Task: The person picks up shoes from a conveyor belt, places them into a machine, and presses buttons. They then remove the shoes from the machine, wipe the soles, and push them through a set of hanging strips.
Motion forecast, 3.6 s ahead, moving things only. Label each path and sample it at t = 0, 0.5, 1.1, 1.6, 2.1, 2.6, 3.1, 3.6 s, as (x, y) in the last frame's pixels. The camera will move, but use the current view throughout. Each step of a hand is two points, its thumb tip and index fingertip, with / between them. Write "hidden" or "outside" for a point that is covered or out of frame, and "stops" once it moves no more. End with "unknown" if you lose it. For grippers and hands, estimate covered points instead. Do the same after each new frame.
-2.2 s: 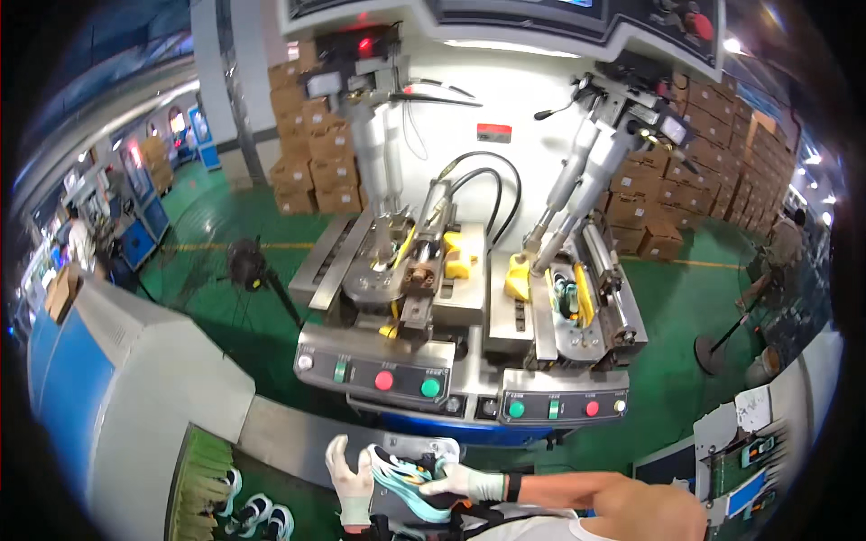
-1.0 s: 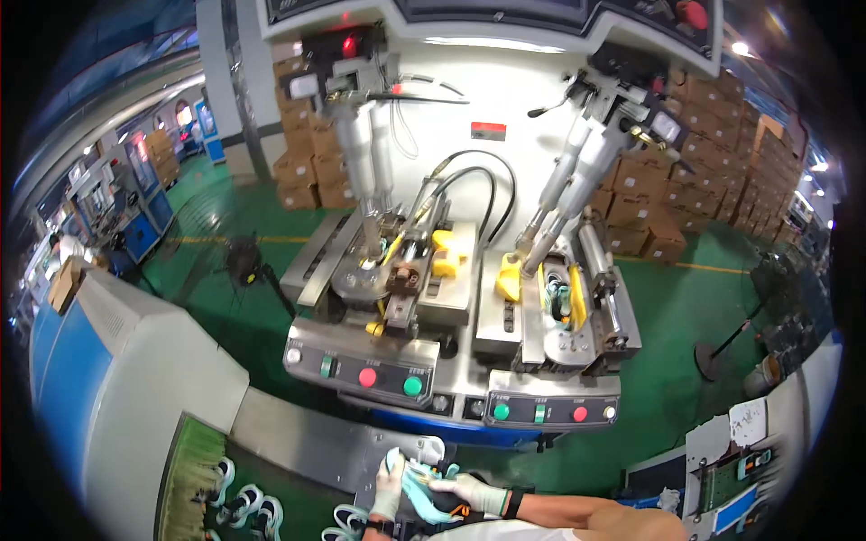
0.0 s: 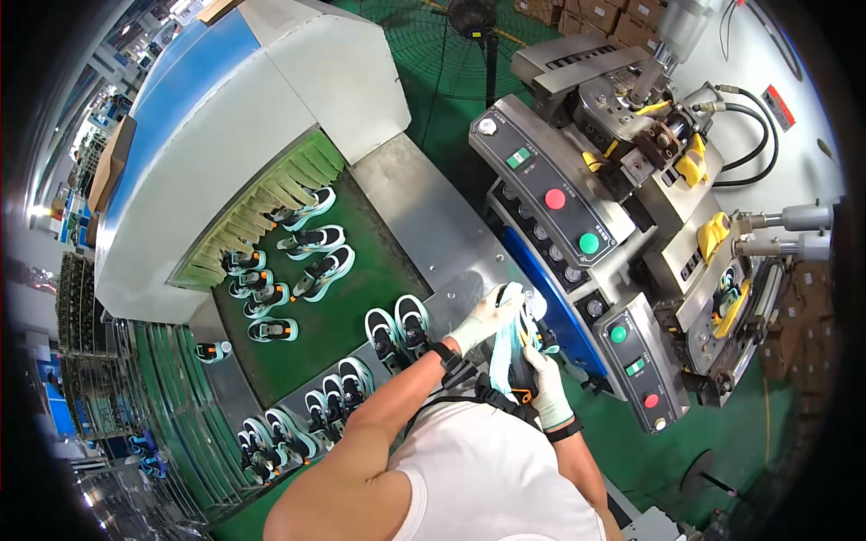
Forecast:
black and mint sneaker: (511, 345) (514, 341) (512, 340) (507, 342) (508, 347) (609, 290) (685, 294) (680, 247)
black and mint sneaker: hidden hidden hidden hidden (641, 109) (641, 109) (621, 120) (621, 109)
right hand: (529, 348)/(518, 346) (528, 348)/(518, 345) (526, 350)/(517, 345) (522, 349)/(514, 345) (518, 352)/(511, 347) (618, 323)/(601, 301) (694, 323)/(686, 301) (690, 268)/(685, 254)

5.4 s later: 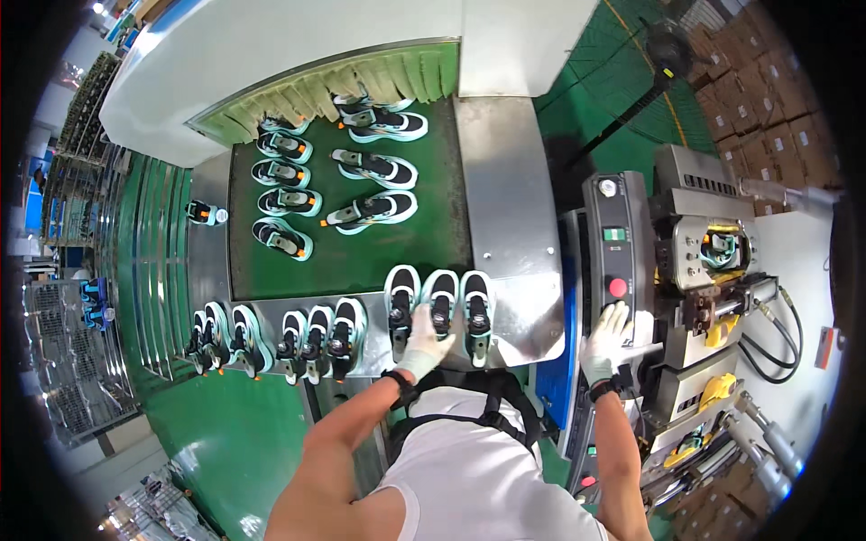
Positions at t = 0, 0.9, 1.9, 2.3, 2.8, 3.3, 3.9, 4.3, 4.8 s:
black and mint sneaker: (476, 315) (540, 425) outside hidden hidden hidden hidden hidden hidden
black and mint sneaker: (438, 306) (544, 383) outside hidden hidden hidden hidden hidden hidden
black and mint sneaker: (283, 238) (283, 238) (283, 238) (283, 238) (283, 238) (289, 246) (494, 358) (505, 365) (500, 360)
left hand: (457, 335)/(435, 304) (519, 403)/(540, 374) outside (509, 349)/(513, 329) (278, 259)/(258, 247) (281, 238)/(278, 233) (519, 311)/(530, 291) (535, 320)/(535, 304) (528, 316)/(525, 304)
right hand: (601, 337)/(621, 307) (534, 438)/(541, 436) outside (509, 483)/(516, 476) (518, 404)/(525, 398) (443, 333)/(457, 317) (488, 358)/(490, 349) (511, 375)/(503, 367) (509, 368)/(498, 362)

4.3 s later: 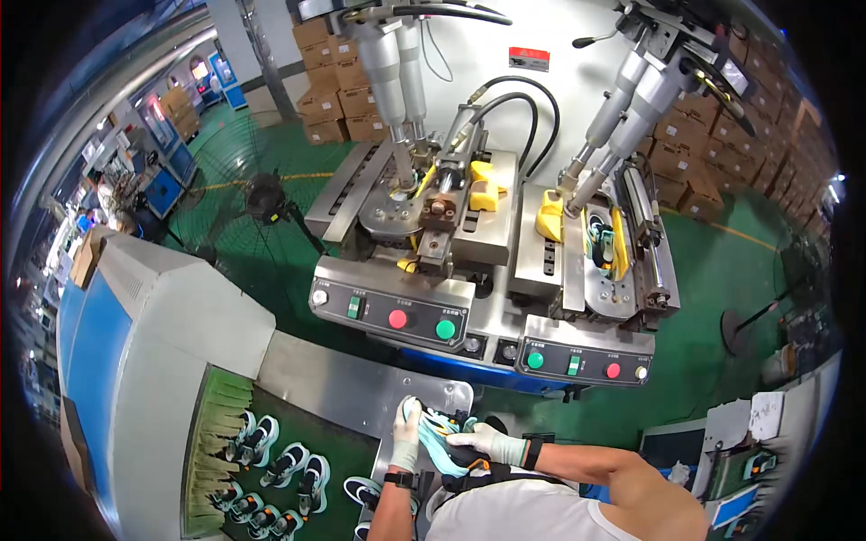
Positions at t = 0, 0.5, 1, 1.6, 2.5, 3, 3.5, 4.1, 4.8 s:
black and mint sneaker: (444, 440) (444, 440) (449, 440) (450, 439) (453, 445) (465, 438) (461, 442) (450, 446) (516, 314)
left hand: (414, 405)/(409, 397) (413, 407)/(411, 403) (419, 404)/(415, 400) (424, 404)/(420, 401) (426, 407)/(425, 402) (440, 404)/(433, 397) (434, 408)/(429, 405) (425, 413)/(423, 405) (415, 219)/(391, 203)
right hand: (447, 440)/(448, 441) (447, 438)/(450, 440) (450, 436)/(451, 440) (454, 438)/(456, 441) (456, 439)/(456, 442) (476, 433)/(473, 435) (471, 436)/(466, 438) (460, 442)/(460, 441) (537, 343)/(527, 312)

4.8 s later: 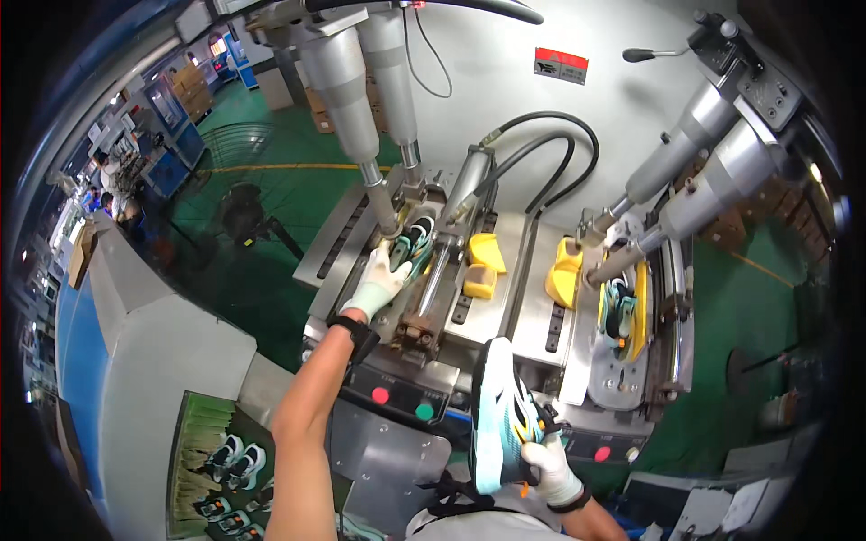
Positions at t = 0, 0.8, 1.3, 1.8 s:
black and mint sneaker: (410, 246) (341, 339) (365, 511) (368, 508)
black and mint sneaker: (503, 417) (416, 264) (436, 236) (377, 276)
left hand: (409, 265)/(385, 240) (338, 359)/(316, 342) (384, 513)/(364, 518) (374, 540)/outside
right hand: (520, 452)/(518, 407) (421, 254)/(416, 251) (421, 237)/(428, 243) (407, 387)/(405, 348)

